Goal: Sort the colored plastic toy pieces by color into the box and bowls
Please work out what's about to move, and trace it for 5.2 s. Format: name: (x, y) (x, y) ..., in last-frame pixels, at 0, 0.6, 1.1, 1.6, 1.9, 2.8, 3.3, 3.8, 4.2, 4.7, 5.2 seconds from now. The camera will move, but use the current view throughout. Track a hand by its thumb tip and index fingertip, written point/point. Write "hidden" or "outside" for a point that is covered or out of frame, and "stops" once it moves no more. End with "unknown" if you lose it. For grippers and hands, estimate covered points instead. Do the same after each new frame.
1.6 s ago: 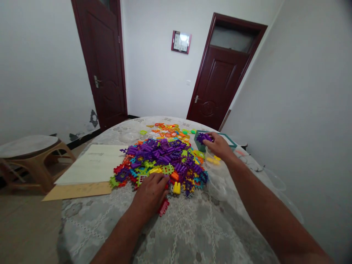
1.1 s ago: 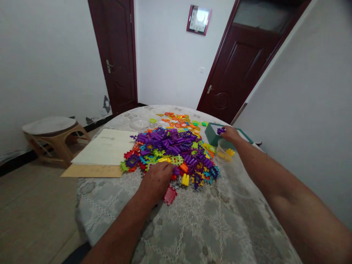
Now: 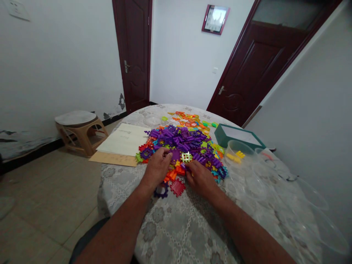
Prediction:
stack of flat purple toy pieces: (175, 155) (186, 162) (185, 164) (182, 167) (180, 168) (188, 170) (183, 171) (215, 142) (237, 128) hidden hidden
left hand: (172, 154)/(172, 153) (181, 162)/(181, 161) (182, 168)/(182, 166) (184, 170)/(181, 168) (181, 171)/(181, 169) (158, 193)/(162, 186) (178, 174)/(174, 175) (183, 166)/(184, 166) (179, 162)/(179, 164) stops
right hand: (188, 172)/(184, 168) (193, 167)/(189, 166) (189, 170)/(187, 169) (186, 174)/(185, 172) (185, 173)/(185, 161) (190, 171)/(190, 166) (186, 172)/(186, 167) (216, 141)/(215, 136) (236, 128)/(237, 126) (229, 137)/(227, 136) (227, 134)/(224, 134)

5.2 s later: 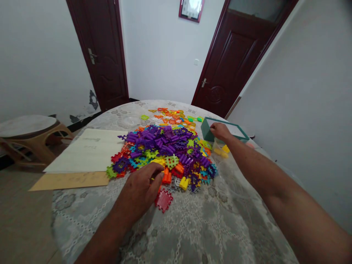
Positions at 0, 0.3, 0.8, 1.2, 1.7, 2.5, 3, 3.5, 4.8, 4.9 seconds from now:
yellow block and frame pieces: (185, 183) (185, 183) (185, 183) (185, 183) (185, 183) (185, 183) (188, 190) (190, 187) (189, 198) (189, 198)
left hand: (162, 174)/(164, 174) (163, 173)/(165, 173) (174, 196)/(183, 178) (170, 195)/(175, 180) (170, 187)/(171, 180) (169, 181)/(172, 174) (174, 195)/(181, 191) (178, 192)/(179, 191) (182, 191)/(186, 191) (181, 191)/(185, 192)
right hand: (213, 130)/(210, 130) (211, 130)/(208, 128) (192, 188)/(194, 170) (183, 193)/(180, 175) (197, 180)/(188, 173) (192, 189)/(190, 183) (194, 184)/(194, 182) (195, 183)/(194, 182) (190, 191)/(193, 188) (190, 192)/(193, 188)

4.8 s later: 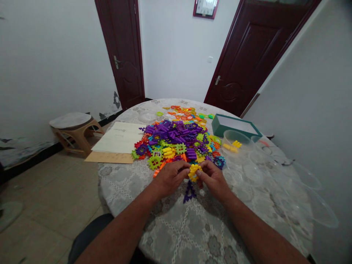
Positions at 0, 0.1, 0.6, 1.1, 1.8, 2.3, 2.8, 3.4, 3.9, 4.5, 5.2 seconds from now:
yellow block and frame pieces: (194, 172) (194, 172) (198, 173) (195, 173) (238, 140) (229, 148) stops
bunch of yellow toy pieces: hidden hidden hidden hidden hidden (199, 158) (199, 158) (200, 159) (198, 162) (189, 165) (190, 170)
left hand: (190, 171)/(193, 172) (189, 170)/(192, 173) (171, 166)/(173, 157) (172, 165)/(172, 159) (166, 163)/(170, 163) (167, 162)/(169, 163) (168, 163)/(170, 164) (166, 162)/(169, 162) (167, 162)/(168, 163) (182, 167)/(183, 167) (166, 157)/(169, 153)
right hand: (196, 172)/(199, 171) (196, 172)/(200, 171) (199, 178)/(195, 173) (196, 178)/(194, 173) (243, 140)/(240, 137) (205, 163)/(202, 158) (202, 164)/(199, 156) (205, 161)/(202, 161) (203, 163)/(200, 164) (195, 165)/(193, 165) (193, 170)/(192, 170)

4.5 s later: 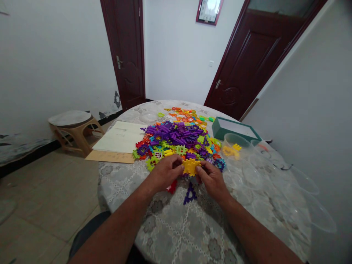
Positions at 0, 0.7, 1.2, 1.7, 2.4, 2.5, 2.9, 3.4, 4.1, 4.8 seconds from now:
bunch of yellow toy pieces: (191, 166) (191, 172) (191, 171) (193, 167) (197, 170) (210, 159) (241, 140) (231, 151) stops
bunch of purple blocks and gears: hidden hidden hidden hidden hidden hidden (184, 170) (184, 170) (184, 170) (196, 159)
left hand: (184, 168)/(184, 169) (168, 158)/(170, 154) (167, 158)/(169, 159) (187, 167)/(187, 162) (187, 170)/(190, 172) (184, 166)/(186, 166) (165, 156)/(167, 153) (163, 161)/(166, 161) (179, 172)/(184, 167) (172, 161)/(178, 156)
right hand: (196, 167)/(194, 167) (194, 171)/(193, 172) (193, 171)/(193, 172) (197, 169)/(197, 168) (200, 168)/(196, 160) (213, 158)/(209, 151) (244, 140)/(244, 136) (237, 141)/(234, 138) (199, 173)/(195, 165) (195, 167)/(191, 157)

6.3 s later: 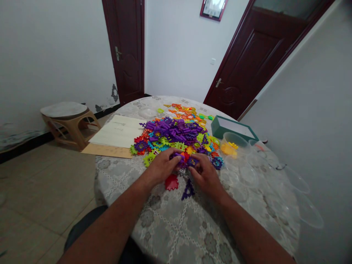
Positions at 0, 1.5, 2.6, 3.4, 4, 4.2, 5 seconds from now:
bunch of purple blocks and gears: (187, 161) (182, 163) (184, 161) (206, 158) (235, 120) (236, 118) hidden
purple triangle piece: (188, 190) (188, 190) (188, 190) (188, 190) (189, 187) (189, 191) (183, 172)
left hand: (181, 157)/(184, 154) (186, 166)/(188, 162) (184, 159)/(186, 154) (189, 166)/(193, 154) (187, 192)/(190, 183) (186, 206)/(189, 191) (177, 177)/(185, 166)
right hand: (193, 168)/(190, 158) (187, 168)/(189, 164) (187, 166)/(187, 159) (191, 165)/(192, 157) (225, 127)/(230, 124) (231, 123)/(234, 121) (228, 123)/(228, 122)

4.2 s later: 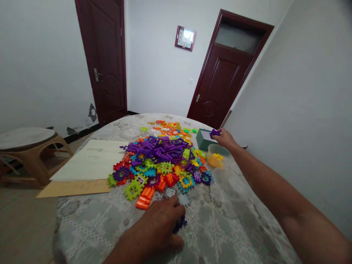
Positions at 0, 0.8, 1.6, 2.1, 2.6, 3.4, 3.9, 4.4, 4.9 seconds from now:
purple triangle piece: (181, 221) (173, 197) (177, 196) (216, 137) hidden hidden hidden hidden hidden
gray square toy pieces: (184, 199) (184, 199) (184, 199) (184, 199) (185, 200) (185, 191) (182, 193) (193, 190) (182, 192)
left hand: (179, 243)/(181, 222) (166, 207)/(174, 190) (170, 203)/(176, 198) (160, 195)/(164, 195) (165, 197)/(168, 194) (174, 187)/(177, 191) (176, 199)/(176, 200) (161, 200)/(163, 197) (165, 197)/(163, 198)
right hand: (213, 137)/(216, 134) (211, 137)/(211, 136) (184, 195)/(180, 197) (219, 138)/(217, 134) (190, 210)/(184, 204) (189, 187)/(187, 189) (188, 190)/(186, 192) (190, 189)/(190, 191) (183, 196)/(184, 198)

